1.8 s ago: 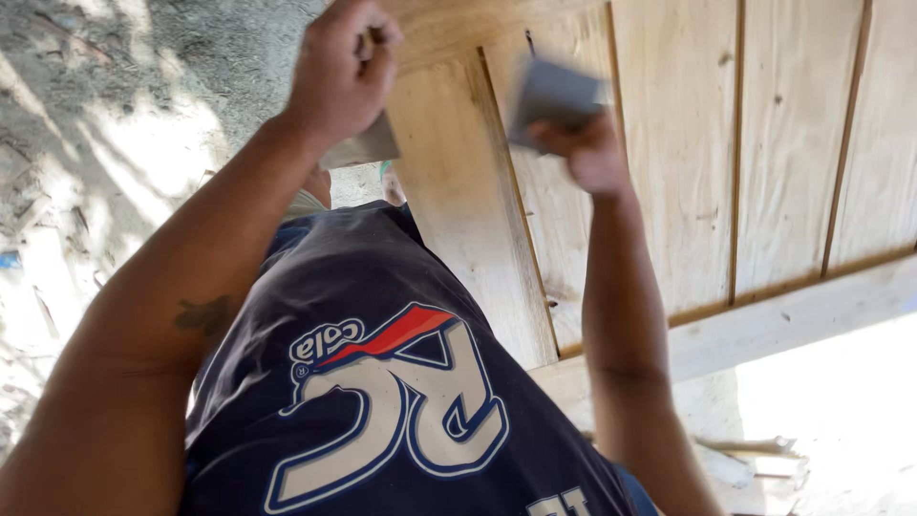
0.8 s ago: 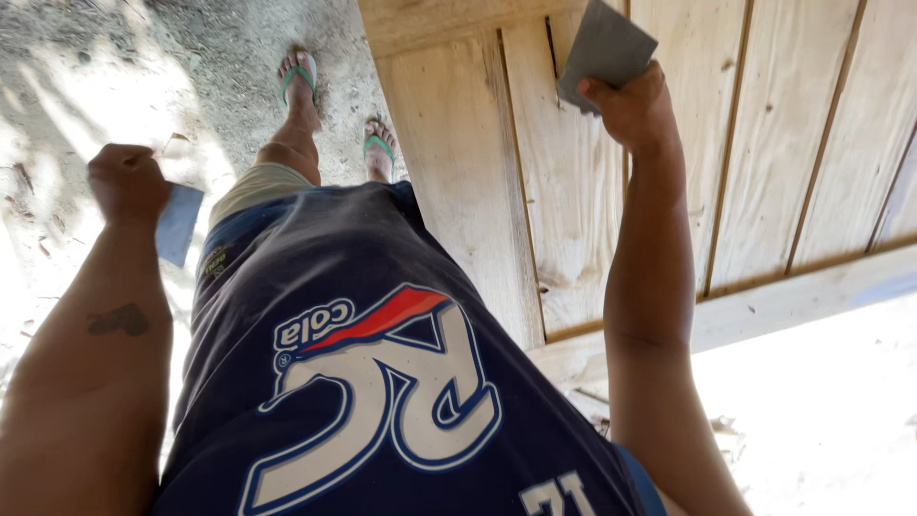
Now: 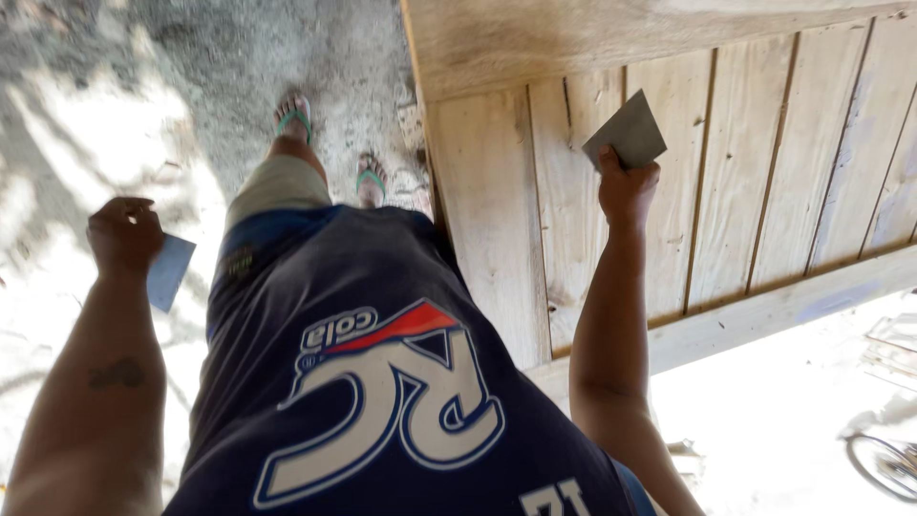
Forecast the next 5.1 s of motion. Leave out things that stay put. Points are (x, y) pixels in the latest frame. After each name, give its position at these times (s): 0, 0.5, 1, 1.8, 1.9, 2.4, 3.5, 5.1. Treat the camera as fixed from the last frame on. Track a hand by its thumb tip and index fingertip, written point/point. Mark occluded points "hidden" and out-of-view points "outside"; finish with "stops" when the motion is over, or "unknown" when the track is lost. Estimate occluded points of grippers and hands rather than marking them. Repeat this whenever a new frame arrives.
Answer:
gray metal putty scraper: (626, 133) (607, 134) (592, 133) (420, 96) (509, 91) (550, 107) (401, 135) (535, 133)
shiny bluish metal putty scraper: (169, 269) (148, 251) (143, 287) (91, 255) (48, 265) outside outside outside
left hand: (141, 213)/(151, 205) (127, 192)/(135, 190) (121, 229)/(133, 222) (71, 188)/(86, 198) (43, 188)/(47, 199) outside outside outside
right hand: (607, 146)/(620, 148) (605, 154)/(599, 127) (590, 145)/(591, 134) (444, 99)/(448, 113) (517, 94)/(517, 118) (529, 97)/(519, 101) (369, 138)/(375, 161) (542, 141)/(533, 157)

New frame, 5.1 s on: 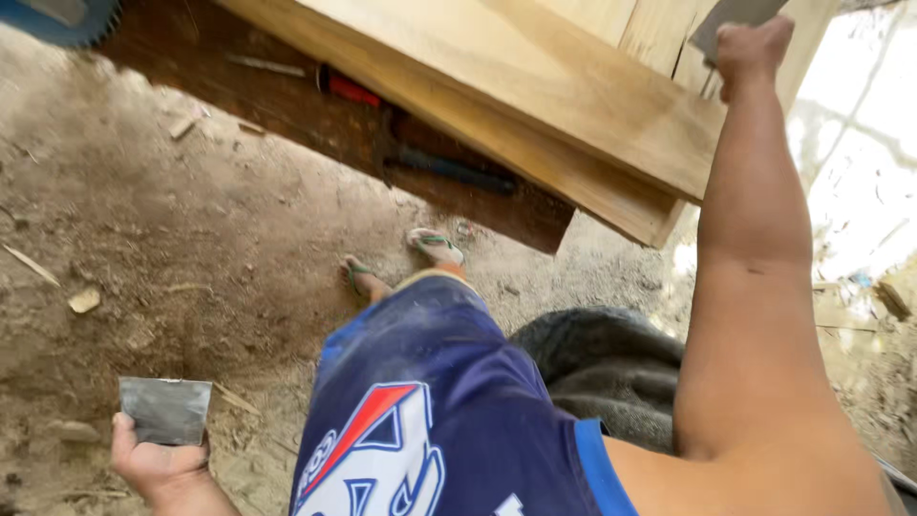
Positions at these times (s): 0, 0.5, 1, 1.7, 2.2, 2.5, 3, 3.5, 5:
gray metal putty scraper: (731, 20) (710, 22) (715, 35) (698, 17) (695, 24) (714, 14) outside outside (747, 149)
shiny bluish metal putty scraper: (165, 410) (235, 306) (275, 273) (275, 266) (271, 292) (272, 305) (278, 289) (282, 265) (304, 241)
left hand: (119, 409)/(134, 377) (189, 299)/(206, 275) (234, 267)/(246, 245) (232, 262)/(246, 238) (226, 290)/(240, 265) (232, 305)/(244, 279) (235, 292)/(249, 267) (238, 267)/(249, 245) (266, 203)/(282, 196)
right hand: (748, 6)/outside (715, 30)/(733, 13) (717, 51)/(714, 46) (722, 17)/(732, 1) (725, 23)/(710, 24) (707, 44)/(702, 44) (729, 12)/(734, 2) (710, 22)/(712, 31) (735, 153)/(747, 139)

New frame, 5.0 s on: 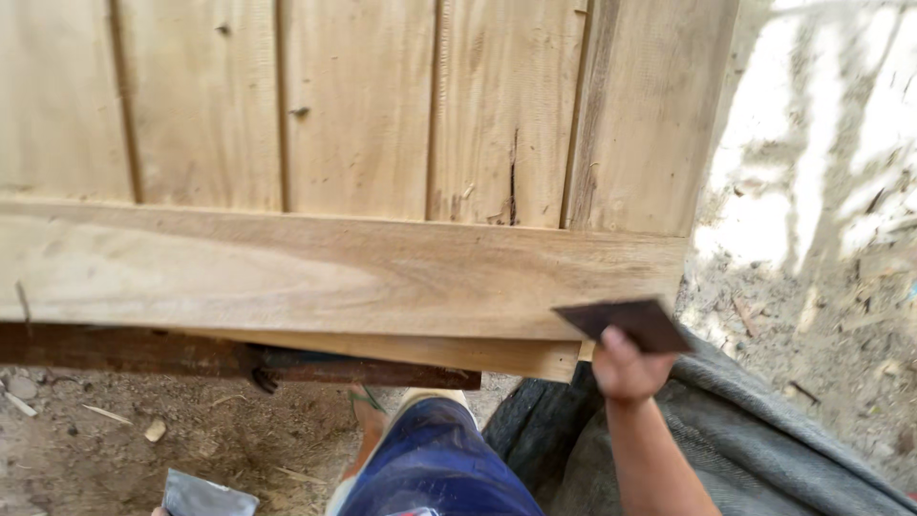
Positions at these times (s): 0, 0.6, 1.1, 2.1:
gray metal putty scraper: (626, 324) (616, 303) (547, 145) (549, 142)
shiny bluish metal putty scraper: (208, 497) (265, 450) (225, 509) (172, 504)
left hand: (152, 489)/(177, 458) (187, 448)/(209, 425) (182, 505)/(200, 473) outside/(144, 484)
right hand: (613, 329)/(623, 311) (593, 310)/(600, 293) (531, 178)/(536, 174) (536, 169)/(546, 164)

